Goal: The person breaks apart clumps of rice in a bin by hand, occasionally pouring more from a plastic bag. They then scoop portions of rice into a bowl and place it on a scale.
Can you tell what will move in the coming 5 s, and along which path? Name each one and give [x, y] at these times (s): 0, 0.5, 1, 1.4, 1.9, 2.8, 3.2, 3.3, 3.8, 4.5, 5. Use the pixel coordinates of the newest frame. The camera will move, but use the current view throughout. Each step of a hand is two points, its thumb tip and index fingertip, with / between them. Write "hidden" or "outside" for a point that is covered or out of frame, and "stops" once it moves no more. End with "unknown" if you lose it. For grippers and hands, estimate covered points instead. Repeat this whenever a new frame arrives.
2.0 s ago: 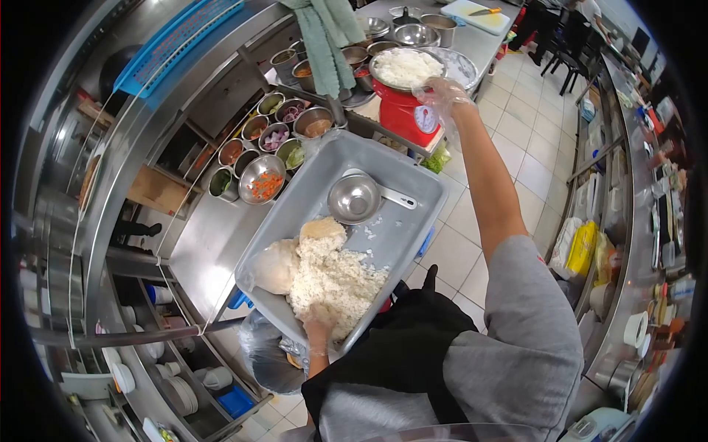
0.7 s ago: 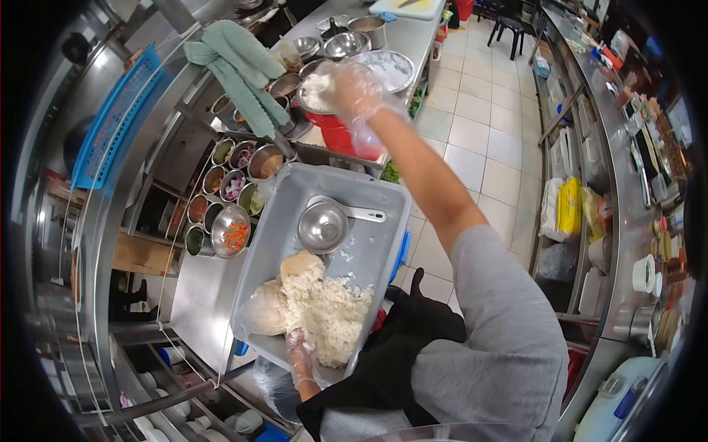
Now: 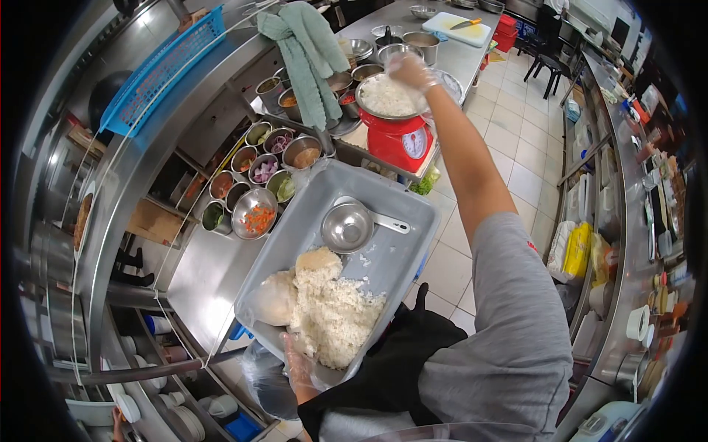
pile of loose white rice: [334, 316] [341, 314] [340, 311] [341, 307] [331, 320] [316, 319] [320, 323] [317, 324] [326, 322] [324, 319] [320, 324]
left hand: [291, 335]/[298, 331] [306, 325]/[304, 315] [311, 317]/[314, 313] [319, 324]/[315, 318] [317, 327]/[314, 321] [340, 324]/[308, 313] [309, 321]/[304, 325] [307, 323]/[305, 327] [317, 323]/[301, 314] [323, 337]/[308, 337] [303, 317]/[282, 313]
right hand: [393, 70]/[392, 68] [324, 252]/[317, 248] [314, 317]/[325, 319] [318, 324]/[326, 323] [335, 314]/[335, 311] [342, 327]/[323, 321] [324, 307]/[323, 302] [320, 306]/[316, 297] [344, 329]/[335, 316] [305, 288]/[319, 280] [295, 294]/[294, 298]

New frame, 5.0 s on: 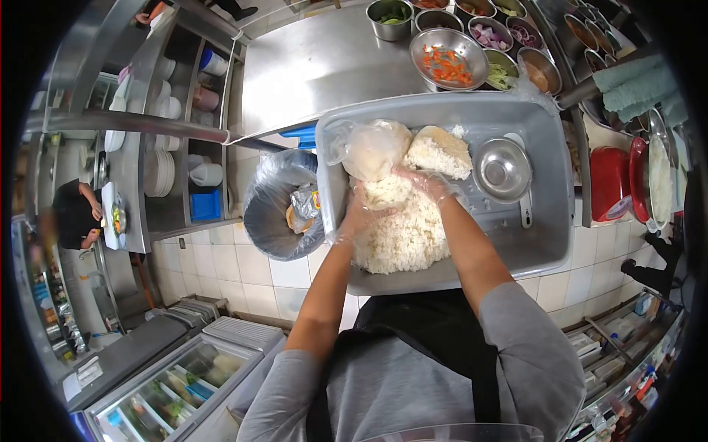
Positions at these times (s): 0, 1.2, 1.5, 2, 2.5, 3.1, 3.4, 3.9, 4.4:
pile of loose white rice: [398, 223] [406, 227] [403, 229] [407, 227] [404, 228] [396, 231] [396, 233] [396, 241] [421, 227]
left hand: [396, 207]/[374, 174] [381, 222]/[373, 195] [392, 189]/[375, 186] [402, 218]/[399, 203] [395, 213]/[382, 212] [391, 197]/[389, 186] [395, 210]/[388, 182] [392, 208]/[385, 186] [392, 235]/[390, 207]
right hand: [405, 170]/[395, 168] [431, 199]/[435, 180] [414, 225]/[419, 215] [421, 181]/[417, 184] [422, 215]/[422, 205] [395, 180]/[391, 177] [426, 209]/[400, 197] [393, 209]/[393, 196] [399, 253]/[395, 234]

